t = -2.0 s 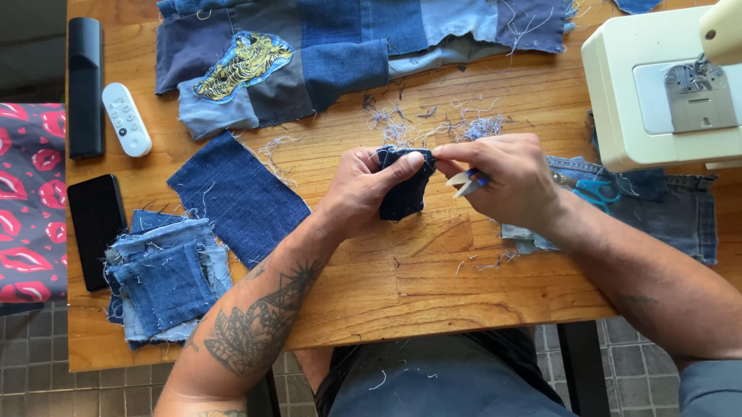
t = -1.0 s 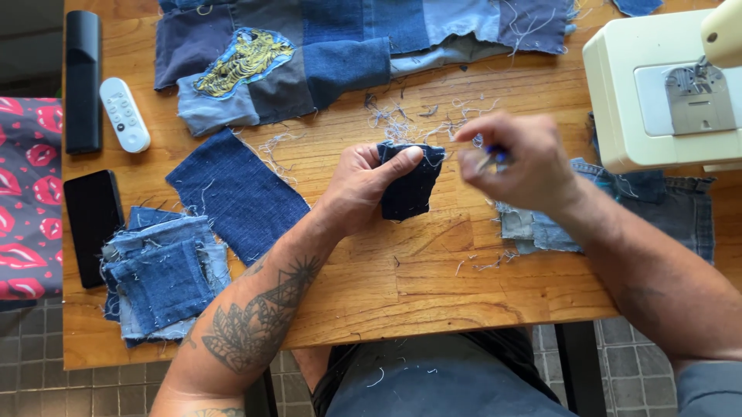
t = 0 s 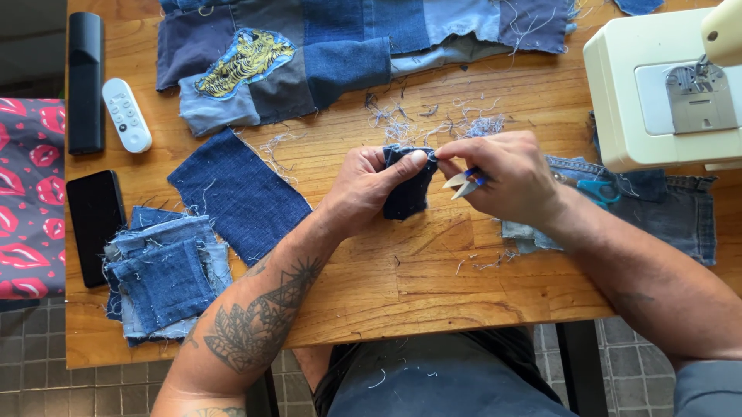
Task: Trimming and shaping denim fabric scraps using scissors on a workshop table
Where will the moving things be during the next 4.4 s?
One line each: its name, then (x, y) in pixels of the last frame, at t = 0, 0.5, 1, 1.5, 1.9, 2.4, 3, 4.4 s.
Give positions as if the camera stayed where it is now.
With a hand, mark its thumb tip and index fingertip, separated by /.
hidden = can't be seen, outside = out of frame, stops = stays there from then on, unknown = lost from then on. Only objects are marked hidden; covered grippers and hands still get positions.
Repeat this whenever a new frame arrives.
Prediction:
small dark denim square: (407, 185) (411, 195) (411, 172) (414, 172) (411, 175) (417, 174) stops
blue thread snips: (466, 182) (517, 119) (485, 141) (506, 171) (483, 197) (491, 178) (486, 179) (452, 136)
left hand: (427, 157)/(420, 178) (436, 187)/(431, 172) (440, 203)/(432, 207) (430, 190)/(437, 187) (429, 195)/(435, 194) (429, 196)/(435, 195) (428, 198)/(436, 197) (418, 145)/(415, 138)
right hand: (443, 156)/(438, 154) (488, 97)/(485, 106) (452, 167)/(453, 178) (451, 174)/(452, 160) (443, 182)/(439, 182) (448, 172)/(458, 164) (448, 178)/(447, 178) (456, 139)/(445, 155)

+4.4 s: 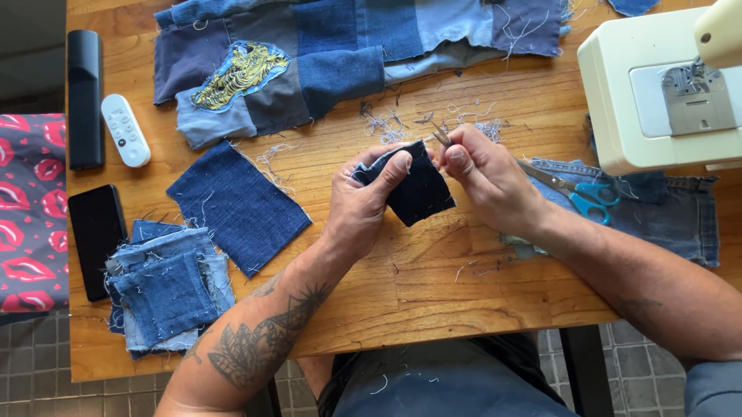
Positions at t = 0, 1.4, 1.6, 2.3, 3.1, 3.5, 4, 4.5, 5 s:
small dark denim square: (413, 183) (420, 164) (412, 182) (404, 157) (414, 187) (424, 199) (416, 191) (424, 194) (423, 198)
blue thread snips: (446, 141) (473, 187) (468, 205) (456, 175) (443, 143) (452, 140) (451, 154) (440, 154) (463, 165)
left hand: (412, 151)/(410, 143) (379, 144)/(404, 121) (413, 165)/(412, 154) (380, 133)/(379, 125) (401, 151)/(405, 140) (431, 186)/(429, 157) (412, 163)/(412, 151) (416, 168)/(415, 156) (398, 149)/(404, 160)
right hand: (450, 144)/(440, 160) (442, 199)/(442, 202) (429, 202)/(431, 207) (454, 132)/(462, 152) (440, 159)/(456, 136) (447, 152)/(455, 143) (447, 155)/(450, 158) (442, 158)/(449, 156) (438, 172)/(446, 186)

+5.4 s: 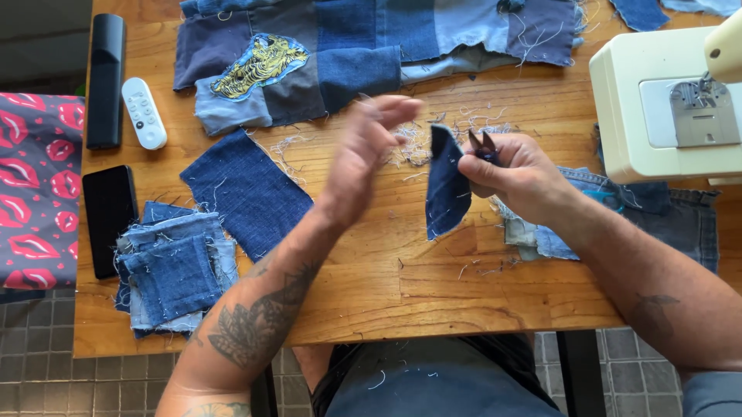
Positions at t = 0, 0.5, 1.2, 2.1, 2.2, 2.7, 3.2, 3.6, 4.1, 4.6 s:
small dark denim square: (446, 185) (420, 195) (412, 231) (182, 301) (183, 301) stops
blue thread snips: (483, 148) (493, 162) (470, 199) (474, 176) (487, 171) (546, 187) (556, 278) (586, 249) (651, 251) (512, 263)
teal-handled scissors: (605, 199) (605, 199) (605, 199) (605, 199) (605, 199) (582, 205) (559, 211) (559, 218) (634, 227) (668, 247)
grey denim square: (519, 231) (519, 231) (519, 231) (519, 231) (519, 231) (519, 231) (519, 231) (484, 221) (402, 253) (405, 289)
light blue denim square: (555, 240) (555, 240) (555, 240) (555, 240) (555, 240) (555, 240) (555, 240) (539, 226) (445, 255) (451, 305)
large denim scrap with seam: (669, 226) (669, 226) (669, 226) (669, 226) (669, 226) (669, 226) (669, 226) (639, 213) (622, 224) (673, 267)
left hand: (397, 141)/(404, 100) (420, 159)/(425, 173) (435, 200)/(432, 212) (151, 278)/(164, 268) (217, 290)/(199, 249) (330, 267)/(309, 211) (489, 278)/(504, 231) (481, 310)/(480, 249) (404, 303)/(394, 274) (405, 266)/(409, 259)
right hand: (463, 164)/(461, 173) (441, 193)/(435, 136) (432, 220)/(441, 220) (438, 182)/(448, 185) (447, 172)/(450, 176) (536, 179)/(525, 174) (571, 288)/(550, 243) (564, 239)/(586, 238) (639, 238)/(667, 225) (463, 286)/(456, 231)

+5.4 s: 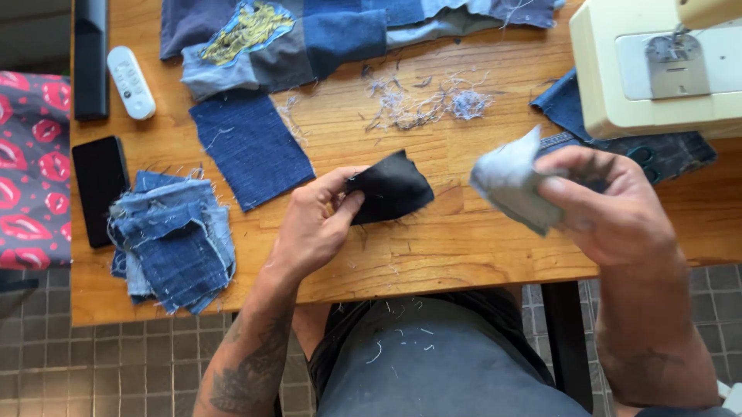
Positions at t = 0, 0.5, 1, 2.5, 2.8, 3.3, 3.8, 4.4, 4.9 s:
blue thread snips: (591, 183) (590, 172) (564, 211) (476, 197) (482, 205) (504, 226) (511, 215) (488, 198) (486, 208)
grey denim square: (391, 189) (386, 153) (445, 211) (380, 189) (373, 185) (414, 205) (442, 189) (427, 218) (166, 276)
light blue denim square: (516, 181) (515, 198) (504, 239) (418, 212) (422, 208) (462, 226) (453, 238) (436, 229) (150, 285)
left hand: (364, 195)/(376, 175) (394, 181)/(392, 182) (431, 246)/(412, 152) (344, 186)/(339, 190) (352, 193)/(348, 196) (339, 199)/(332, 203) (402, 201)/(416, 182) (412, 205)/(423, 195) (140, 262)/(161, 245)
right hand: (550, 185)/(542, 170) (541, 179)/(532, 172) (513, 227)/(487, 231) (464, 201)/(460, 194) (467, 214)/(462, 205) (485, 229)/(473, 205) (478, 228)/(477, 221) (473, 197)/(473, 185) (464, 205)/(472, 202)

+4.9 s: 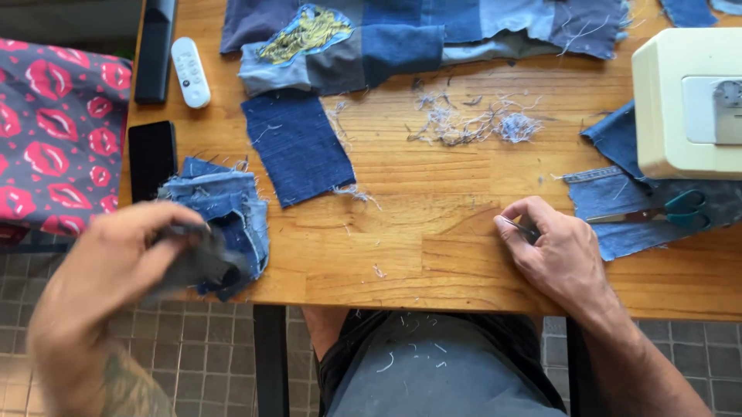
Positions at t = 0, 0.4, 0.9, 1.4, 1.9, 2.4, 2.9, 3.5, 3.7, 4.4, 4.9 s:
blue thread snips: (522, 229) (520, 234) (602, 265) (575, 270) (589, 275) (585, 238) (580, 203) (570, 208) (567, 208) (568, 208) (608, 186)
teal-handled scissors: (661, 214) (661, 214) (661, 214) (598, 230) (597, 243) (639, 229) stops
grey denim square: (199, 257) (221, 204) stops
light blue denim square: (185, 264) (184, 215) stops
medium blue hemmed denim square: (614, 139) (614, 139) (614, 139) (631, 134) (585, 131) (505, 246) (437, 280) (172, 250) (173, 240) (207, 231) (207, 231)
large denim scrap with seam: (638, 211) (638, 211) (638, 211) (677, 208) (616, 191) (595, 159) stops
clump of loose threads: (480, 125) (480, 125) (480, 125) (537, 123) (504, 125) (461, 166) (461, 166) (461, 166) (461, 166) (461, 166) (454, 174)
left hand: (180, 240)/(201, 227) (351, 223)/(342, 164) (469, 201)/(423, 115) (581, 220)/(606, 175) (567, 207)/(582, 161) (482, 207)/(467, 206) (426, 280)/(431, 271) (181, 245)/(163, 218) (177, 224)/(171, 194) (240, 252)/(219, 210) (360, 208)/(326, 155)
right hand: (500, 224)/(508, 222) (512, 240)/(508, 219) (582, 262)/(590, 244) (550, 264)/(578, 228) (552, 260)/(597, 225) (631, 220)/(684, 198) (577, 202)/(585, 173) (573, 213)/(576, 184) (570, 212)/(573, 184) (570, 213)/(577, 181) (427, 223)/(495, 129)

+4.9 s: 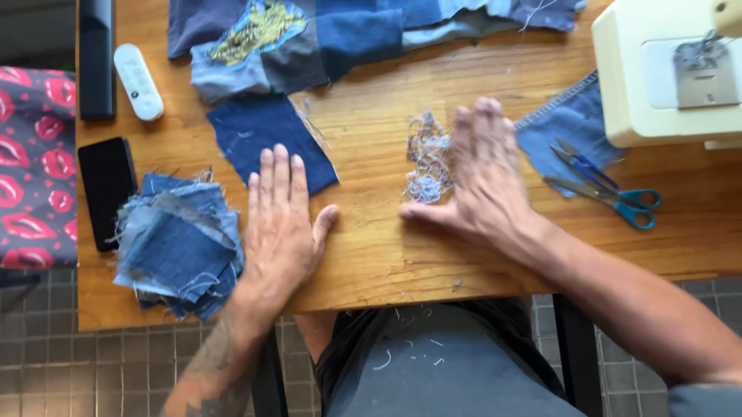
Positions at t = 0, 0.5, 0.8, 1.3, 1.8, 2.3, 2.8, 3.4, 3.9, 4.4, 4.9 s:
dark blue denim rectangle: (271, 142) (311, 203) (315, 202) (356, 219) (357, 216) (357, 212) (379, 234) (423, 216) (418, 205) (420, 216) (412, 217)
clump of loose threads: (429, 162) (411, 180) (399, 191) (439, 161) (480, 129) (488, 110) stops
left hand: (336, 208)/(295, 158) (352, 264)/(330, 230) (332, 230)/(319, 182) (361, 251)/(323, 173) (369, 262)/(320, 166) (342, 219)/(304, 165) (355, 207)/(337, 194) (344, 218)/(342, 245) (320, 185)/(334, 201) (362, 197)/(349, 210) (377, 230)/(379, 189)
right hand: (407, 215)/(463, 114) (406, 199)/(376, 183) (401, 191)/(405, 186) (422, 197)/(400, 163) (402, 209)/(389, 143) (389, 238)/(393, 162) (395, 267)/(395, 155) (473, 199)/(449, 184) (502, 174)/(499, 173) (484, 188)/(497, 191) (431, 243)/(437, 187)

